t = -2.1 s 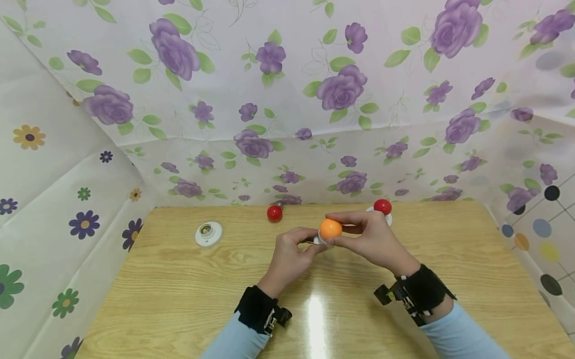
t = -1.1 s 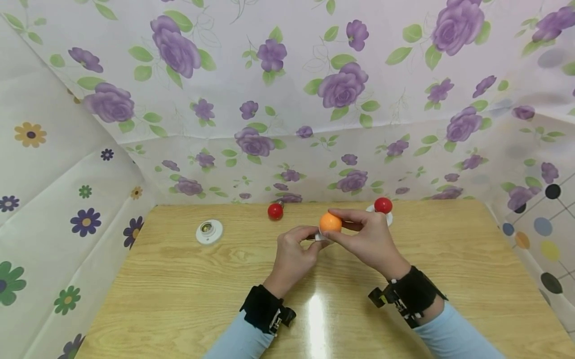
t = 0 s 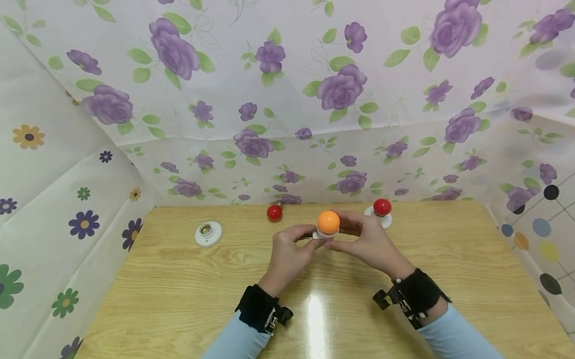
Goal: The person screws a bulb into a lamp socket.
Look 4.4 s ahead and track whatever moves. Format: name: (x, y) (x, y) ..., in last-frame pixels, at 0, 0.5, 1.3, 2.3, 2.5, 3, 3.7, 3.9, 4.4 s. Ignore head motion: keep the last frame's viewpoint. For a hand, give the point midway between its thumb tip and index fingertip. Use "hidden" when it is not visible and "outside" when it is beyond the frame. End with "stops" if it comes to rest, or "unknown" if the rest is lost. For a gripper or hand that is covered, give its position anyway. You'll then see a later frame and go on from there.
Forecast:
orange light bulb: (328, 222) (329, 225) (344, 212) (352, 206) stops
white plug-in lamp socket: (323, 235) (323, 237) (340, 221) (348, 216) stops
left hand: (320, 234) (320, 235) (301, 225) (299, 231) (300, 231) (300, 231) (291, 225) (273, 217) (222, 220)
right hand: (324, 229) (322, 231) (337, 216) (345, 212) (346, 212) (347, 214) (351, 217) (351, 223) (359, 236)

